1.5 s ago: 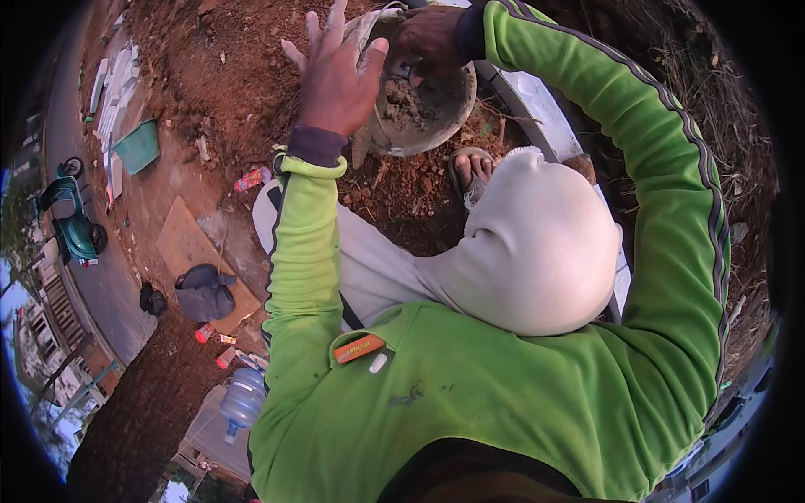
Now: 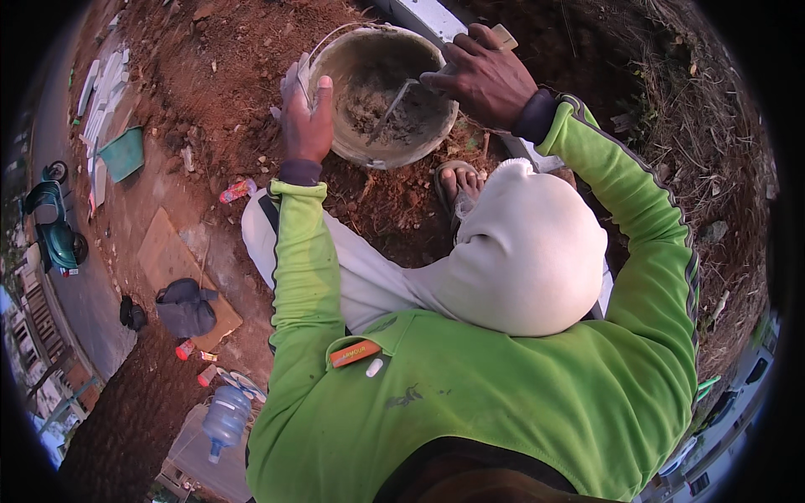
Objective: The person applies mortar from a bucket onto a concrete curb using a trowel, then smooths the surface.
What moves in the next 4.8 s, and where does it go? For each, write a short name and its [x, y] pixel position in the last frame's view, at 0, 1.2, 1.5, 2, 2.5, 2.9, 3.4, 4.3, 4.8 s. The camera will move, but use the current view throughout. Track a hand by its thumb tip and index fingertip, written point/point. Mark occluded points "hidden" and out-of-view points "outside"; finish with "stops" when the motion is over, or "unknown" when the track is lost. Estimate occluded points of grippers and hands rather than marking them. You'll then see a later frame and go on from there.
round mortar bucket: [380, 97] [389, 95] [371, 108] [365, 121] [392, 101] [399, 106] [392, 107] [389, 101] [406, 103]
metal trowel with wooden handle: [405, 91] [401, 121] [433, 76] outside [439, 92] [418, 116] [432, 83] [470, 114] [447, 110]
left hand: [326, 80]/[299, 59] [316, 91]/[326, 80] [306, 105]/[315, 97] [303, 110]/[313, 109] [340, 97]/[343, 90] [363, 90]/[366, 80] [354, 86]/[360, 78] [330, 91]/[335, 80] [374, 85]/[376, 72]
right hand: [456, 88]/[424, 79] [428, 137]/[428, 135] [466, 95]/[460, 99] outside [483, 115]/[478, 93] [458, 128]/[448, 112] [488, 115]/[475, 95] [505, 146]/[506, 130] [471, 124]/[475, 118]

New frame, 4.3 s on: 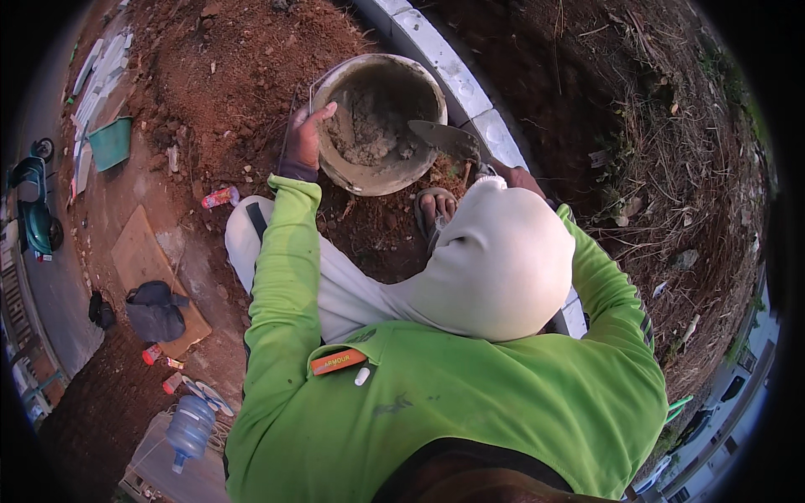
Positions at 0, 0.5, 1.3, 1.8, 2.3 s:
round mortar bucket: [379, 124] [397, 128] [383, 127] [400, 128] [385, 123]
metal trowel with wooden handle: [455, 143] [434, 138] [393, 134] [436, 104] [373, 160]
left hand: [326, 108]/[332, 99] [369, 108]/[373, 95] [339, 110]/[346, 105] [372, 107]/[377, 98] [340, 106]/[347, 100]
right hand: [486, 176]/[487, 160] [456, 153]/[459, 147] [428, 139]/[429, 136] [454, 126]/[454, 122] [396, 169]/[403, 165]

